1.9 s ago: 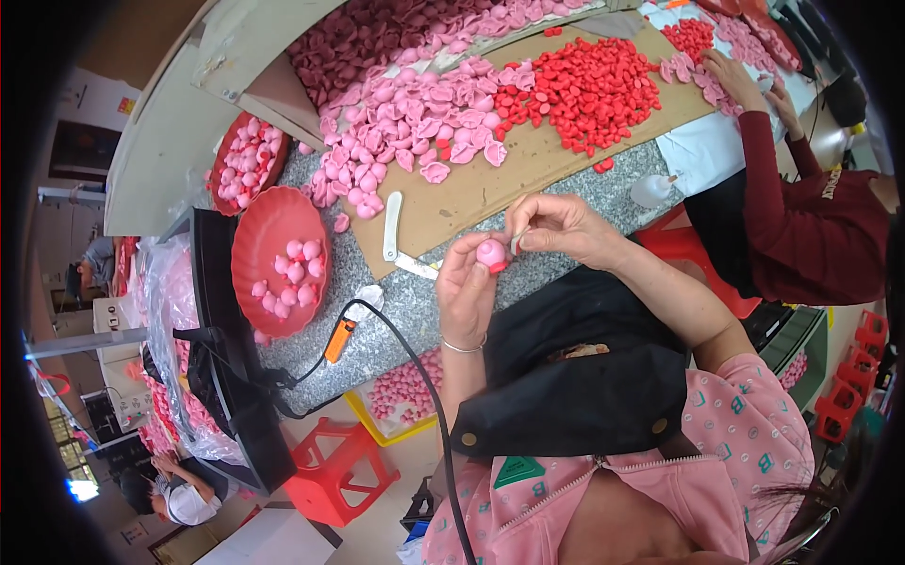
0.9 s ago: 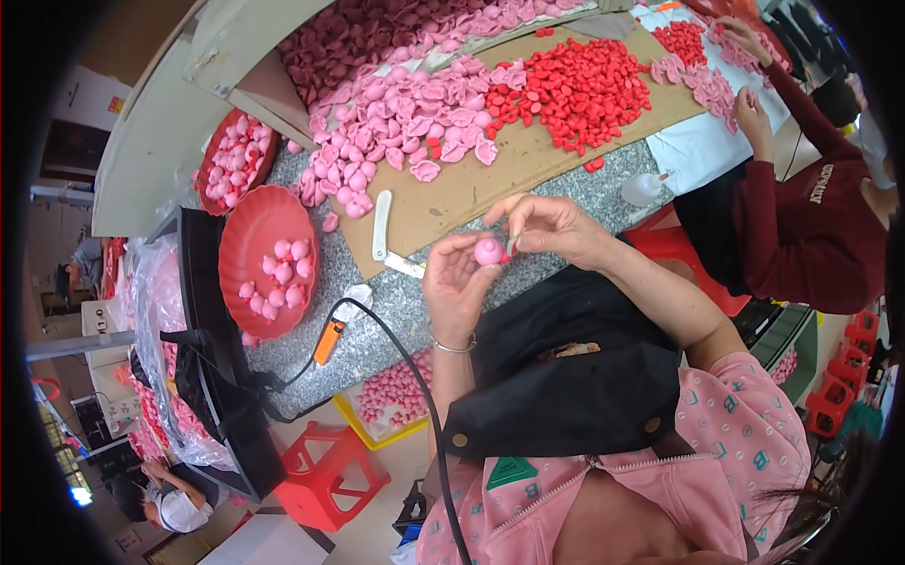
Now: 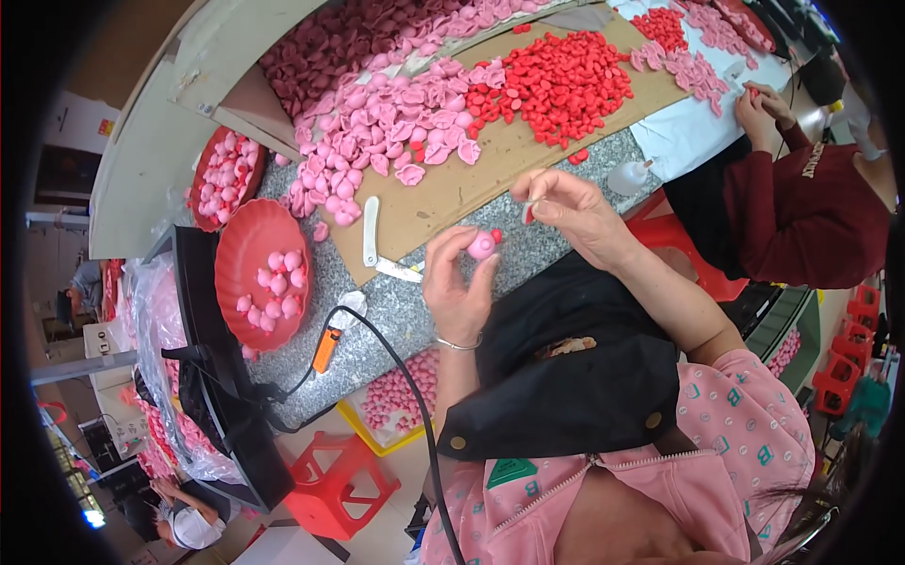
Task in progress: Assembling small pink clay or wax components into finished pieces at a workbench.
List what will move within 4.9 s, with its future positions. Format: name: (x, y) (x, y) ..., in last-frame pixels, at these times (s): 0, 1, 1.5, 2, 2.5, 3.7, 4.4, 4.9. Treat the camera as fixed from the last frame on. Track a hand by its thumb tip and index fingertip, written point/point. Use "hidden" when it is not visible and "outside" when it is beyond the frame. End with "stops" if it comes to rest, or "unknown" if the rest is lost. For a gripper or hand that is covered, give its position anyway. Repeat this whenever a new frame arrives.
pink ball figure with red base: (484, 244) (502, 235) (492, 238) (501, 232) (535, 256) (534, 261) (569, 193) (485, 214)
small flat red sanding pad: (529, 213) (498, 242) (529, 221) (548, 216) (520, 253) (532, 262) (697, 117) (694, 108)
left hand: (494, 256)/(471, 232) (511, 241)/(498, 240) (507, 245)/(477, 237) (495, 244)/(484, 208) (530, 258)/(504, 215) (521, 261)/(517, 220) (573, 206)/(556, 172) (495, 231)/(469, 200)
right hand: (539, 210)/(534, 204) (513, 236)/(504, 238) (548, 225)/(547, 222) (570, 212)/(565, 206) (543, 245)/(540, 241) (555, 256)/(555, 251) (721, 104)/(715, 96) (718, 105)/(717, 97)

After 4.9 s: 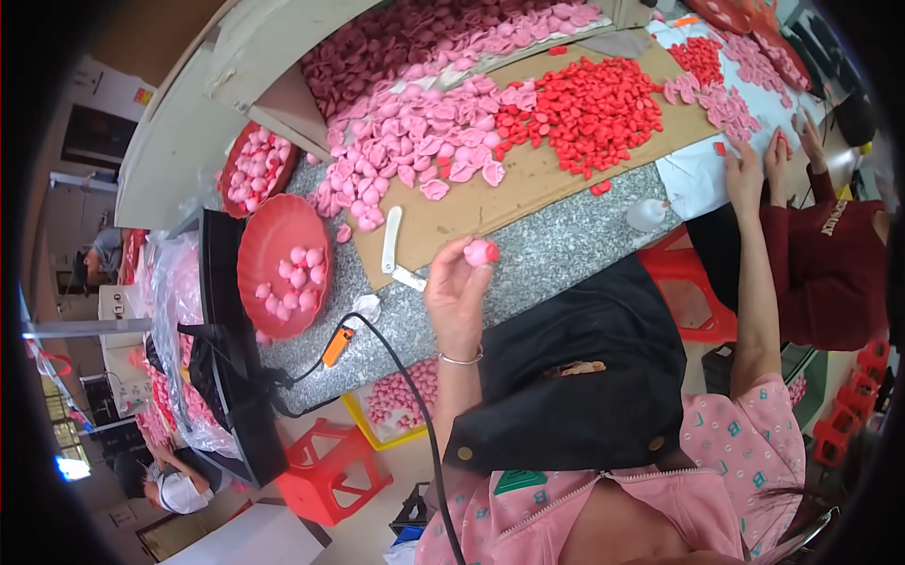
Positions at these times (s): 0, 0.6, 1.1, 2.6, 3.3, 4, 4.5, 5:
pink ball figure with red base: (479, 253) (450, 260) (443, 275) (404, 270) (337, 255) (304, 231) (333, 240) (346, 242)
left hand: (487, 269)/(466, 239) (461, 273)/(433, 250) (456, 281)/(429, 261) (412, 277)/(399, 257) (327, 267)/(334, 242) (293, 244)/(299, 211) (324, 258)/(316, 217) (366, 247)/(334, 231)
right hand: (732, 150)/(733, 142) (531, 287)/(529, 274) (461, 273)/(453, 263) (580, 295)/(587, 278) (606, 231)/(631, 189) (614, 205)/(626, 184) unknown

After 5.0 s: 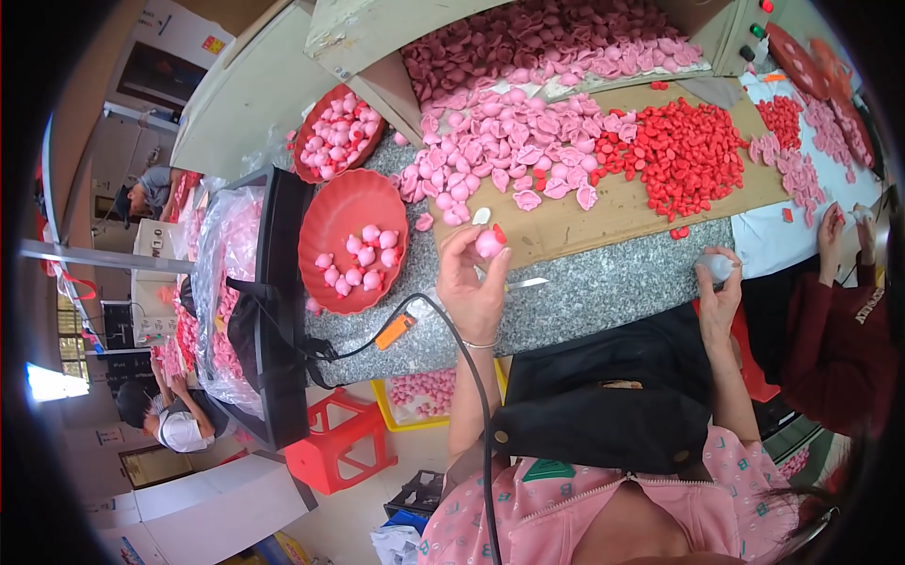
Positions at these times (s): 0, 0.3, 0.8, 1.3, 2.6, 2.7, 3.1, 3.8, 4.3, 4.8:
pink ball figure with red base: (489, 243) (478, 246) (376, 176) hidden hidden hidden hidden hidden hidden hidden
left hand: (507, 252)/(479, 230) (490, 251)/(468, 240) (386, 169)/(375, 162) (329, 130)/(315, 130) (653, 175)/(645, 166) (654, 168)/(644, 159) (671, 157)/(663, 147) unknown
right hand: (702, 266)/(715, 251) (695, 268)/(709, 252) (703, 279)/(716, 260) (703, 254)/(716, 235) (705, 275)/(713, 257) (713, 280)/(720, 264) (777, 289)/(793, 286) (778, 272)/(807, 232) (766, 265)/(792, 223) (777, 232)/(791, 212)

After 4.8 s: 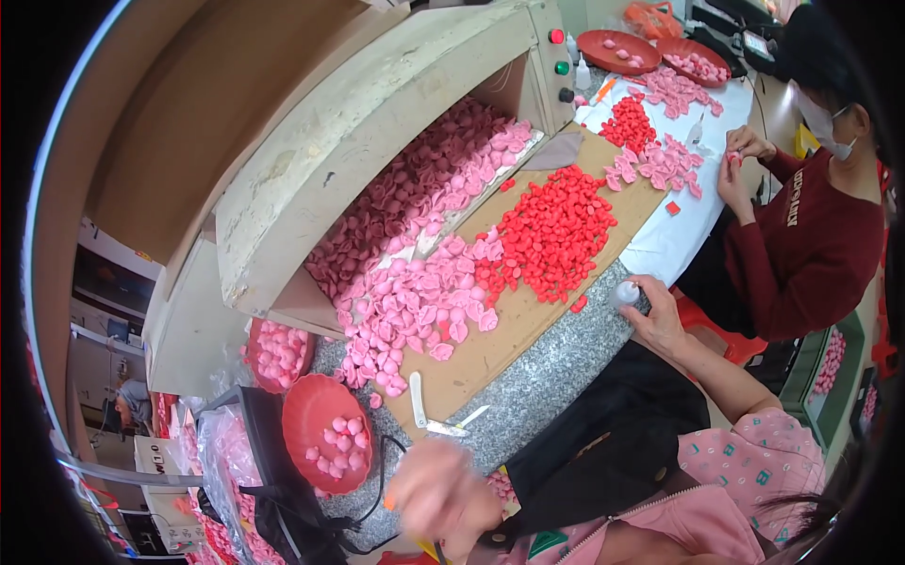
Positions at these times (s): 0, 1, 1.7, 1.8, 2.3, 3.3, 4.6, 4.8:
pink half shell: hidden hidden hidden hidden (427, 355) (443, 367) (443, 374) (447, 373)
small red base piece: hidden hidden hidden hidden hidden hidden (470, 334) (479, 351)
left hand: (472, 464)/(448, 467) (479, 437)/(477, 429) (467, 425)/(463, 418) (467, 427)/(464, 419) (431, 382)/(424, 361) (441, 368)/(435, 356) (441, 376)/(436, 365) (445, 374)/(439, 363)
right hand: (627, 310)/(631, 284) (465, 231)/(457, 219) (449, 209)/(442, 199) (442, 210)/(439, 200) (441, 365)/(440, 360) (476, 327)/(473, 322) (468, 327)/(464, 327) (487, 352)/(484, 347)

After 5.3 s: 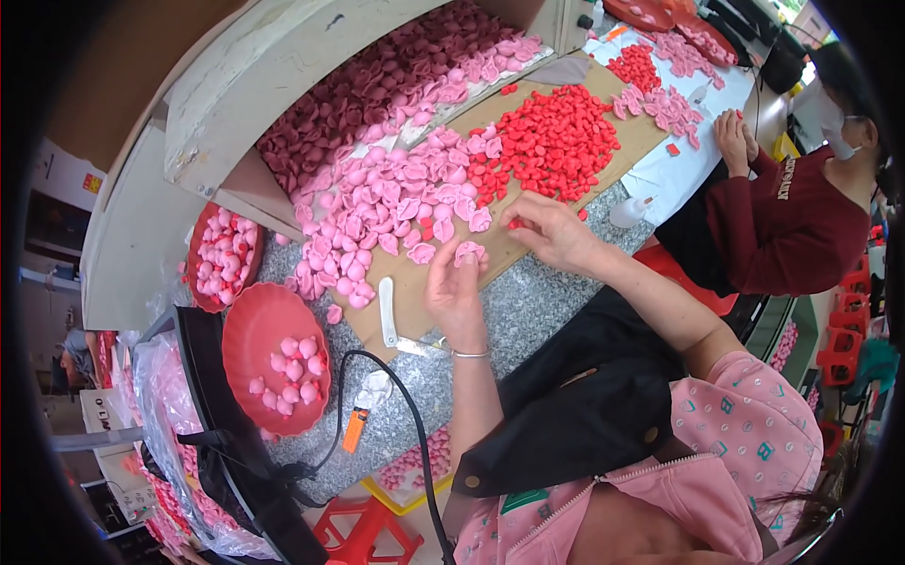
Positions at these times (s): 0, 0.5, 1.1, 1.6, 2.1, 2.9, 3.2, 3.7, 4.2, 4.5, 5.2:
pink half shell: (470, 253) (467, 256) (475, 252) (482, 244) (484, 241) (489, 225) (489, 216) (507, 219) (527, 252) (545, 281) (582, 301)
small red base piece: (515, 223) (522, 225) (531, 227) (535, 219) (529, 221) (503, 216) (498, 209) (511, 209) (528, 240) (548, 266) (582, 287)
left hand: (467, 255)/(457, 235) (466, 256)/(454, 237) (478, 254)/(464, 239) (487, 247)/(475, 232) (488, 246)/(477, 234) (494, 228)/(484, 217) (494, 220)/(485, 208) (512, 223)/(504, 210) (529, 256)/(523, 243) (547, 282)/(539, 270) (583, 305)/(578, 295)
right hand: (517, 233)/(506, 225) (521, 240)/(507, 228) (534, 235)/(522, 224) (536, 229)/(528, 217) (534, 233)/(525, 219) (510, 225)/(494, 208) (505, 216)/(489, 201) (520, 217)/(505, 205) (535, 250)/(517, 241) (554, 274)/(537, 267) (588, 300)/(572, 288)

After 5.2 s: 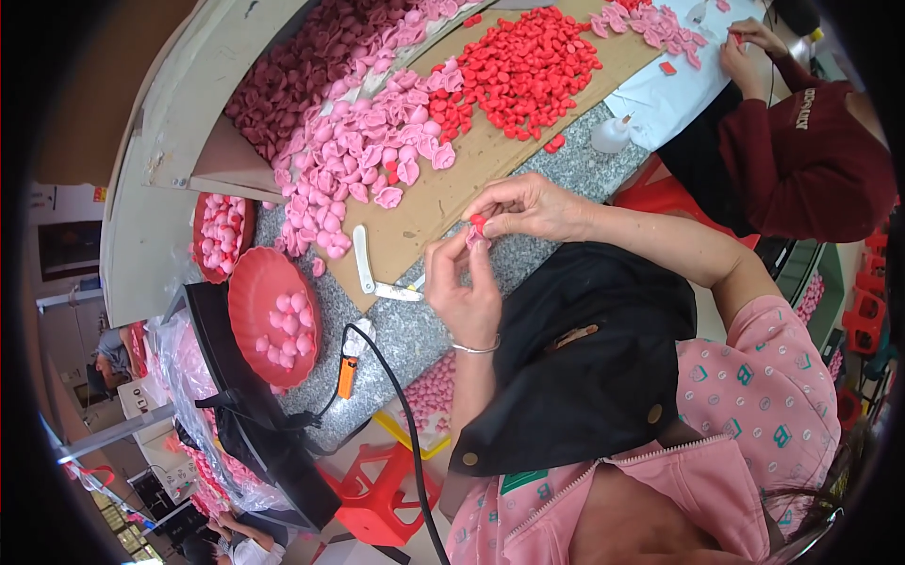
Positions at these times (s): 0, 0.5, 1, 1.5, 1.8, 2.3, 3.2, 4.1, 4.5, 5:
pink half shell: (475, 236) (488, 230) (455, 248) (413, 284) (394, 290) (360, 304) (345, 325) (365, 322) (386, 293) (395, 285)
small red base piece: (478, 220) (487, 213) (461, 237) (421, 272) (400, 283) (364, 299) (356, 327) (375, 327) (395, 300) (400, 294)
pink half shell: (389, 196) (389, 196) (389, 196) (389, 196) (389, 196) (389, 196) (412, 217) (438, 211) (463, 253) (464, 255)
left hand: (478, 242)/(468, 230) (489, 232)/(480, 219) (451, 257)/(445, 246) (413, 289)/(408, 277) (394, 299)/(390, 287) (375, 310)/(349, 293) (355, 337)/(338, 317) (378, 340)/(356, 308) (395, 309)/(377, 277) (407, 298)/(388, 271)
right hand: (485, 234)/(468, 222) (494, 224)/(473, 215) (465, 254)/(453, 240) (426, 287)/(416, 273) (402, 297)/(395, 286) (360, 300)/(356, 295) (349, 258)/(339, 259) (372, 266)/(370, 259) (395, 301)/(374, 284) (409, 293)/(389, 279)

